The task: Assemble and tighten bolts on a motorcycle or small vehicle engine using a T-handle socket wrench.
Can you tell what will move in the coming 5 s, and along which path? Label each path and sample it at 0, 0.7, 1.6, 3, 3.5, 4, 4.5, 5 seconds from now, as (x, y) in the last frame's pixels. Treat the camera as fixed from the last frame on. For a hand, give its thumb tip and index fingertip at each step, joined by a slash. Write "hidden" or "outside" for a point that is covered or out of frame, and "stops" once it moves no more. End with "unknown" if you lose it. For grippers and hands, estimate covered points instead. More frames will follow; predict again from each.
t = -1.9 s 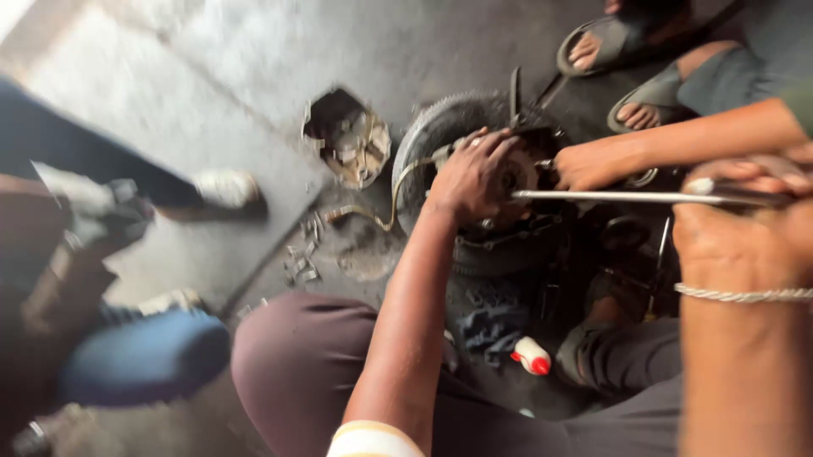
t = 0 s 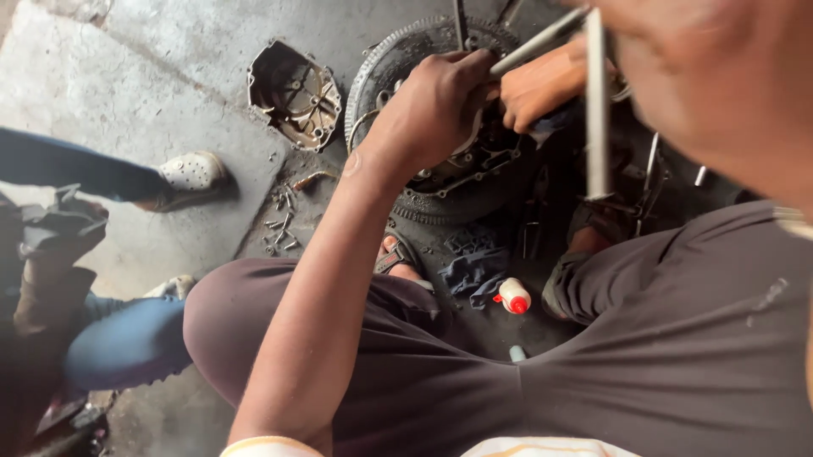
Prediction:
steel T-handle socket wrench: (559, 30) (532, 37) (520, 20) (499, 45) (462, 49) (436, 84) (416, 81) (401, 100)
left hand: (490, 89)/(482, 79) (514, 92)/(516, 76) (503, 80)/(500, 58) (482, 103)/(485, 83) (413, 7)/(436, 7) (495, 65)/(517, 50) (493, 91)/(495, 85) (444, 95)/(469, 100)
right hand: (624, 64)/(609, 50) (558, 33)/(565, 29) (529, 1)/(562, 25) (529, 7)/outside (485, 70)/(487, 30) outside outside (415, 161)/(402, 94)

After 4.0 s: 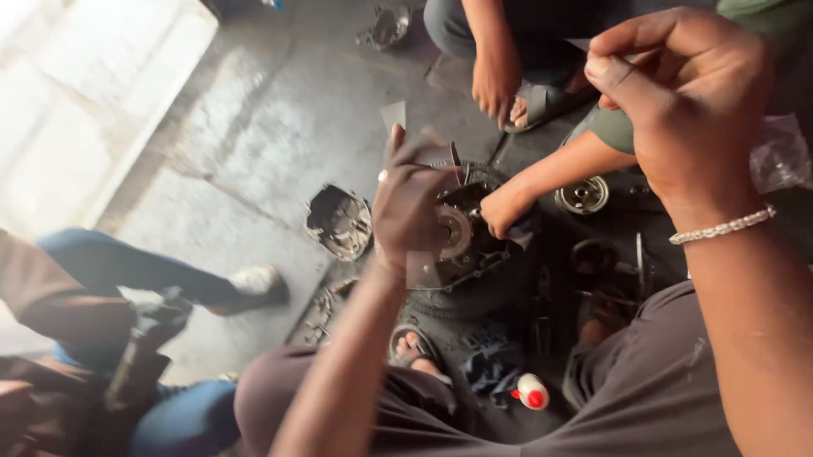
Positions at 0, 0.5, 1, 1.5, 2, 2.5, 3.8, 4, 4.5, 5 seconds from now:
steel T-handle socket wrench: (409, 197) (397, 196) (384, 208) (448, 181) (453, 219) (439, 225) (507, 222) (507, 216) (491, 199) (497, 212)
left hand: (446, 182)/(454, 174) (447, 197)/(450, 194) (408, 203)/(430, 204) (483, 221)/(491, 210) (482, 242)/(499, 236) (476, 208)/(462, 177) (437, 197)/(456, 195) (406, 172)/(424, 157) (424, 232)/(424, 218) (428, 247)/(428, 239)
right hand: (596, 54)/(599, 52) (557, 86)/(558, 82) (431, 248)/(416, 198) (403, 255)/(405, 210) (458, 185)/(454, 148) (459, 236)/(421, 205) (458, 219)/(483, 205) (457, 218)/(485, 204) (455, 194)/(487, 184) (461, 229)/(484, 209)

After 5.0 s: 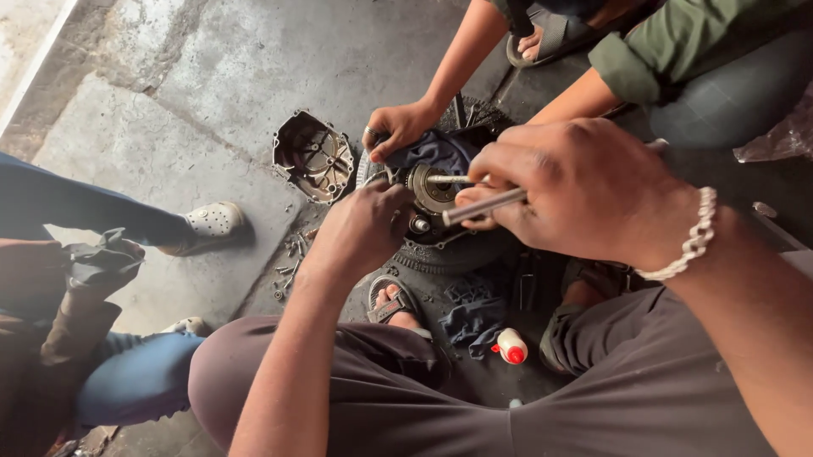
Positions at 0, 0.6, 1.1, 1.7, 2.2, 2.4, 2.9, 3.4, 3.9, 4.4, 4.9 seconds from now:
steel T-handle socket wrench: (508, 190) (493, 212) (486, 226) (518, 210) (506, 136) (495, 161) (506, 157) (534, 146) (530, 132) (545, 150) (546, 151)
left hand: (410, 212)/(411, 202) (450, 154)/(469, 156) (455, 141)/(470, 145) (453, 188)/(469, 155) (491, 159)/(490, 159) (503, 161)/(488, 172) (515, 168)/(515, 157) (523, 164)/(516, 166) (525, 145)/(520, 143) (524, 156)/(519, 149) (521, 139)/(525, 148)
right hand: (462, 209)/(492, 185) (452, 235)/(484, 199) (454, 256)/(488, 218) (484, 232)/(513, 223) (543, 133)/(517, 92) (536, 159)/(509, 103) (536, 150)/(514, 107) (534, 143)/(576, 153) (522, 129)/(556, 130) (599, 164)/(574, 130) (611, 142)/(571, 119)

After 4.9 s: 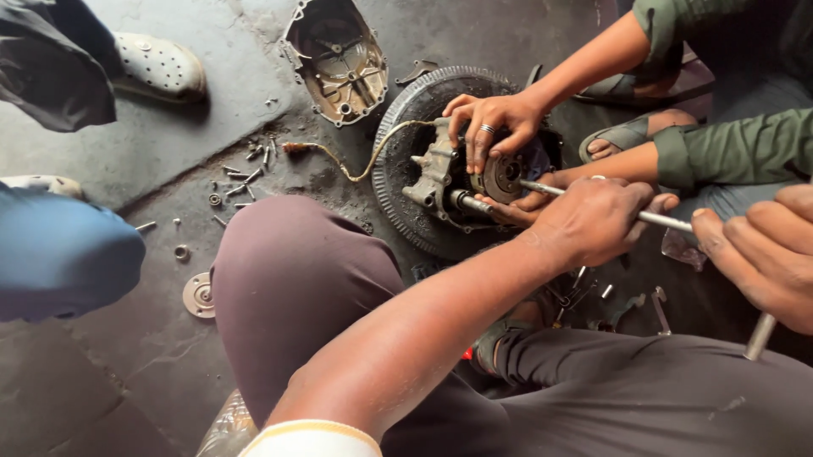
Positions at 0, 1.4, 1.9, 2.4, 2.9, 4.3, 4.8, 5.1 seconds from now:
steel T-handle socket wrench: (661, 220) (680, 224) (680, 241) (656, 241) (646, 234) (684, 220) (679, 210) (678, 216)
left hand: (662, 203)/(634, 206) (631, 209)/(622, 209) (629, 215)/(619, 213) (634, 221)/(613, 223) (621, 225)/(615, 213) (669, 214)/(654, 193) (680, 182)/(655, 181) (677, 185)/(651, 181)

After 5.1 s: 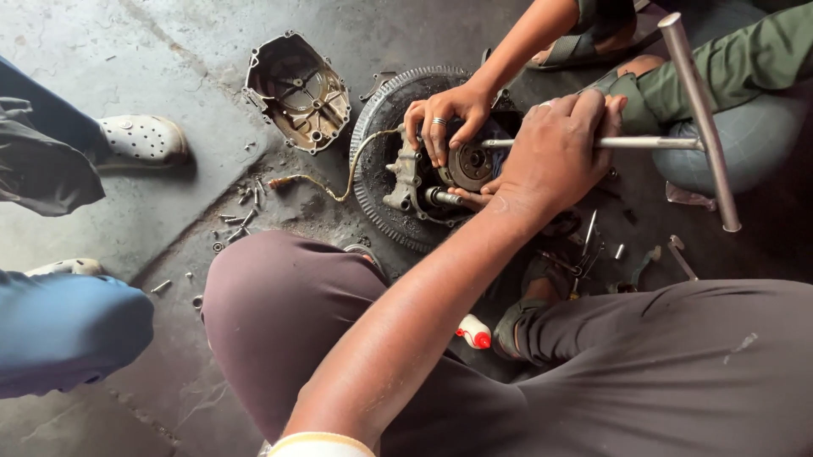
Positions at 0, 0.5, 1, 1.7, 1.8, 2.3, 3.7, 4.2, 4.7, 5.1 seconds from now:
steel T-handle socket wrench: (629, 142) (612, 137) (630, 136) (646, 148) (646, 144) (642, 137) (640, 154) (636, 134) (635, 126) (601, 126)
left hand: (618, 112)/(594, 116) (605, 116)/(589, 125) (604, 117)/(587, 132) (620, 121)/(597, 128) (618, 122)/(595, 130) (611, 106)/(590, 122) (620, 131)/(598, 140) (601, 130)/(585, 128) (605, 115)/(585, 125) (585, 133)/(575, 136)

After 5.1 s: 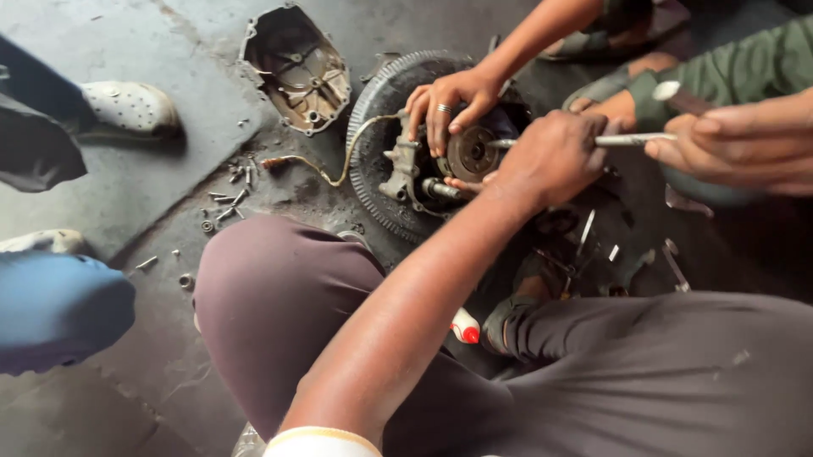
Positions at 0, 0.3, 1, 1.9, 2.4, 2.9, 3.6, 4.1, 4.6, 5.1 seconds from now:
steel T-handle socket wrench: (622, 140) (627, 150) (634, 155) (623, 150) (612, 142) (618, 135) (653, 132) (618, 130) (565, 182) (613, 167)
left hand: (607, 145)/(596, 147) (605, 136)/(591, 139) (615, 132)/(594, 138) (602, 125)/(577, 138) (592, 130)/(575, 138) (577, 135)/(562, 143) (599, 158)/(617, 60) (548, 179)/(557, 161) (531, 163)/(538, 174) (552, 193)/(560, 160)
right hand: (702, 171)/(682, 162) (674, 166)/(695, 158) (678, 181)/(667, 145) (659, 166)/(651, 135) (671, 114)/(637, 119) (765, 104)/(784, 59) (677, 145)/(645, 158) (714, 138)/(673, 121) (661, 220)/(662, 204) (683, 224)/(701, 223)

